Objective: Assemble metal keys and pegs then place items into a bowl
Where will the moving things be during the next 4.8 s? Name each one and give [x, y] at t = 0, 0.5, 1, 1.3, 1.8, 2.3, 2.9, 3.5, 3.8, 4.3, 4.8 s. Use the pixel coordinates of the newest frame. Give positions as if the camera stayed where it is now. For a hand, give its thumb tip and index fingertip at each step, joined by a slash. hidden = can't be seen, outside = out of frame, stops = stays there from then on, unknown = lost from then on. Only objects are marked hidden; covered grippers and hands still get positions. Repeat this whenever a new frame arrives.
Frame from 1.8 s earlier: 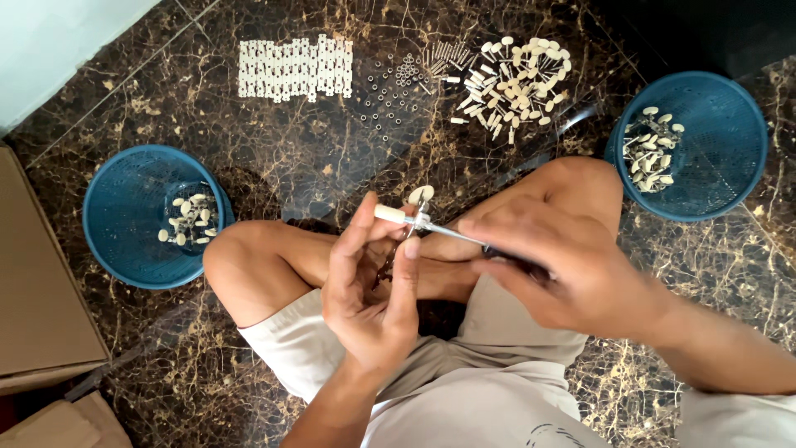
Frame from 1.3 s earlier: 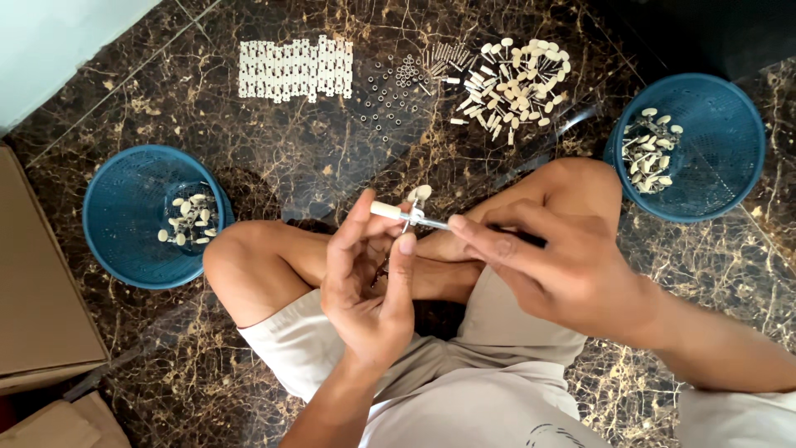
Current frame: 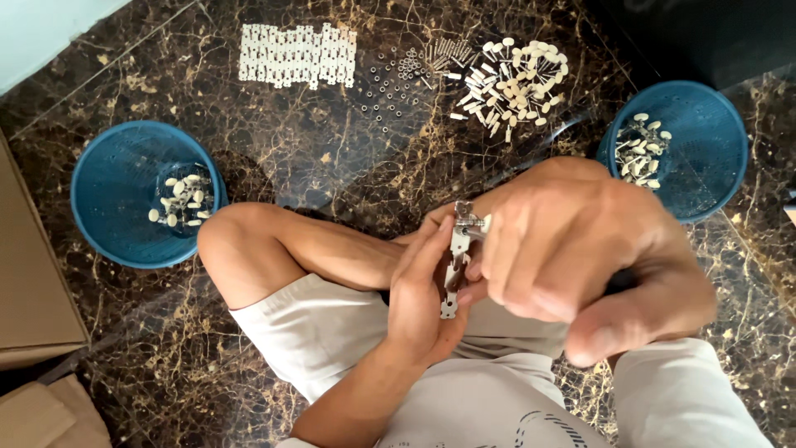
metal tuner plate with cream peg: [458, 255] [458, 259] [464, 257] [462, 255] [460, 252] [471, 263] [482, 269] [482, 262] [480, 260] [479, 257] [493, 289]
black-handled screwdriver: [585, 271] [503, 250] [529, 276] [533, 277] [534, 278] [532, 307] [565, 325] [569, 316] [568, 314] [564, 306] [573, 342]
left hand: [450, 221]/[468, 221] [451, 218]/[479, 215] [443, 226]/[464, 255] [441, 228]/[469, 251] [440, 227]/[474, 241] [460, 237]/[476, 257] [469, 243]/[483, 265] [470, 238]/[477, 258] [467, 236]/[471, 257] [467, 233]/[469, 255] [480, 260]/[493, 282]
right hand: [569, 343]/[612, 315] [631, 347]/[645, 308] [679, 402]/[685, 346] [726, 388]/[673, 358] [718, 348]/[652, 371] outside/[626, 443] outside outside/[729, 424] outside/[702, 428] [765, 420]/[682, 421] outside/[707, 422]

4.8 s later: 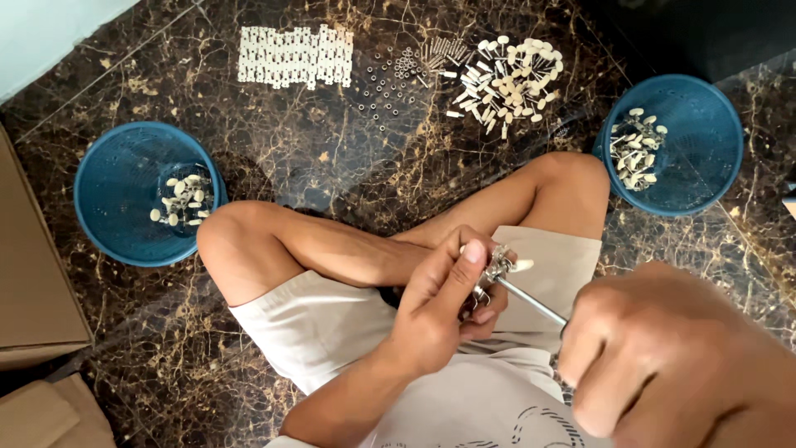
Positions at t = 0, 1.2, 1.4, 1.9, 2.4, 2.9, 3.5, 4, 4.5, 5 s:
metal tuner plate with cream peg: [489, 277] [481, 253] [452, 247] [458, 265] [461, 253] [463, 246] [467, 243] [455, 202] stops
black-handled screwdriver: [565, 324] [551, 299] [625, 319] [554, 242] [547, 220] [547, 213] [542, 209] stops
left hand: [476, 250]/[489, 271] [467, 228]/[474, 248] [442, 219]/[461, 237] [435, 229]/[459, 225] [434, 226]/[452, 222] [433, 221]/[452, 212] [437, 223]/[452, 210] [439, 227]/[432, 173] [444, 228]/[413, 165] [443, 226]/[427, 176]
right hand: [641, 423]/[695, 398] [629, 437]/[677, 414] [602, 382]/[639, 376] [490, 243]/[491, 228] [486, 220]/[486, 210] [490, 210]/[486, 198] [487, 201]/[477, 193] [484, 192]/[483, 181] stops

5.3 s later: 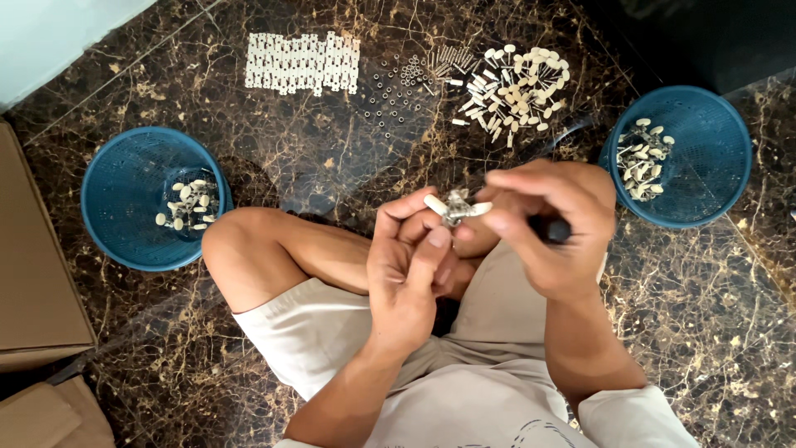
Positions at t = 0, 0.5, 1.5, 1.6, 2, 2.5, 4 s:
metal tuner plate with cream peg: [453, 219] [458, 228] [479, 245] [486, 249] [484, 247] [486, 242] [467, 240]
black-handled screwdriver: [547, 227] [560, 307] [542, 309] [548, 313] [560, 315] [556, 311] [639, 350]
left hand: [437, 234]/[426, 199] [442, 239]/[435, 205] [462, 258]/[453, 219] [465, 260]/[455, 223] [459, 243]/[454, 221] [462, 239]/[455, 219] [447, 227]/[455, 192]
right hand: [503, 209]/[500, 200] outside/[699, 425] [586, 405]/[655, 429] [565, 374]/[639, 410] [637, 434]/outside [621, 428]/[694, 437] [669, 414]/[702, 419]

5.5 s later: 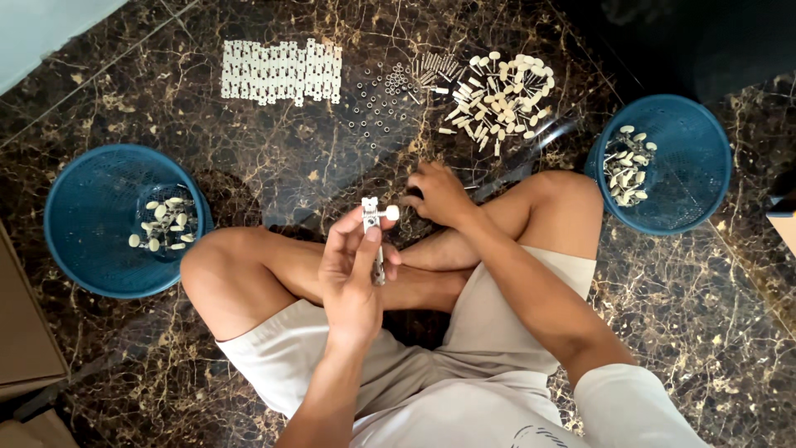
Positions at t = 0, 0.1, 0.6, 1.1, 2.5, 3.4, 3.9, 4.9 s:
metal tuner plate with cream peg: [373, 236] [369, 241] [367, 253] [381, 244] [406, 250] [423, 264] stops
black-handled screwdriver: [420, 193] [441, 201] stops
tuning key with cream knob: hidden hidden hidden [504, 64] [480, 268] [438, 274] stops
left hand: [373, 233]/[369, 211] [369, 237]/[363, 215] [370, 260]/[360, 233] [375, 243]/[372, 220] [399, 266]/[406, 244] [414, 292]/[421, 247] stops
right hand: [405, 201]/[413, 189] [416, 182]/[425, 176] [532, 69]/[533, 49] [498, 64]/[501, 63] [477, 272]/[487, 258] [440, 279]/[456, 271] [442, 281]/[456, 271] [438, 273]/[453, 268]

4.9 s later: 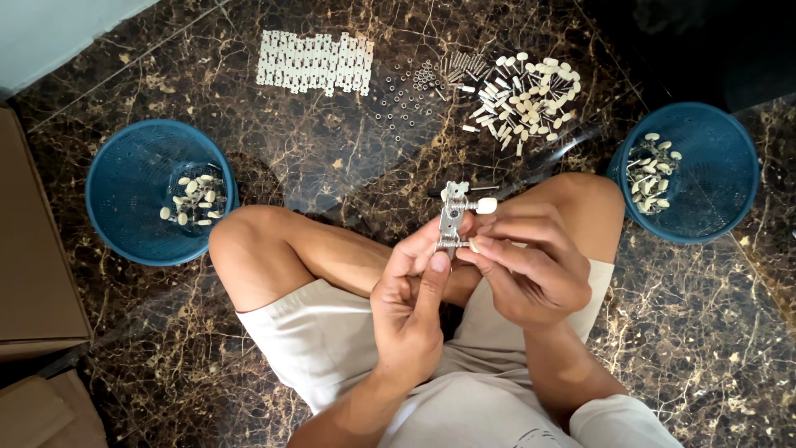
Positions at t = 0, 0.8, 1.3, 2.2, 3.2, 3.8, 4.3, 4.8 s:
metal tuner plate with cream peg: [448, 234] [441, 233] [442, 237] [455, 247] [436, 238] [449, 262] [458, 263] [467, 257]
tuning key with cream knob: [460, 244] [448, 243] [457, 248] [468, 261] [444, 251] [455, 276] [466, 272] [485, 267]
left hand: [442, 260]/[446, 219] [432, 257]/[433, 239] [434, 260]/[434, 245] [443, 268]/[447, 251] [434, 266]/[426, 238] [447, 282]/[438, 267] [453, 285]/[448, 268] [458, 290]/[450, 258]
right hand: [462, 246]/[477, 240] [455, 246]/[462, 229] [454, 250]/[479, 176] [457, 268]/[468, 190] [455, 266]/[444, 241] [460, 282]/[460, 261] [466, 279]/[472, 256] [467, 274]/[498, 209]

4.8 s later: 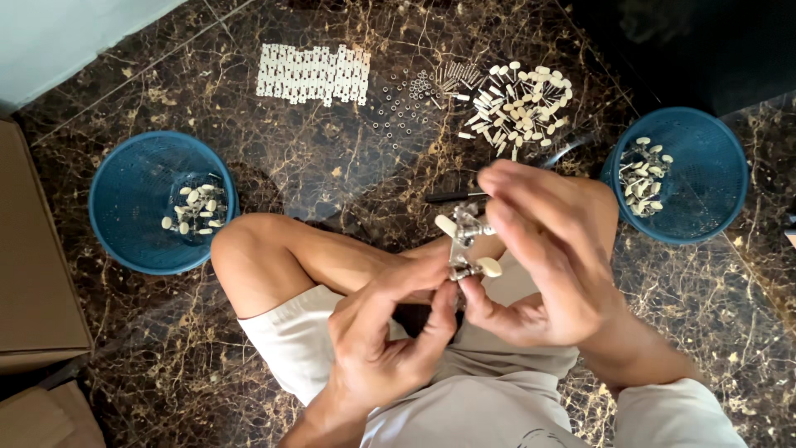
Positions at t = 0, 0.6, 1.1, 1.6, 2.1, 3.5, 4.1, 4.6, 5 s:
metal tuner plate with cream peg: [459, 259] [481, 261] [469, 266] [462, 253] [457, 250] [463, 258] stops
left hand: [451, 291]/[443, 261] [464, 307]/[463, 275] [452, 294]/[443, 262] [454, 277]/[447, 261] [450, 274]/[446, 255] [455, 292]/[449, 266] stops
right hand: [460, 276]/[487, 212] [478, 288]/[483, 202] [479, 280]/[500, 240] [475, 270]/[488, 246] [473, 268]/[484, 242] [493, 282]/[489, 249] [486, 284]/[476, 258] [478, 288]/[478, 266] [489, 289]/[483, 262]

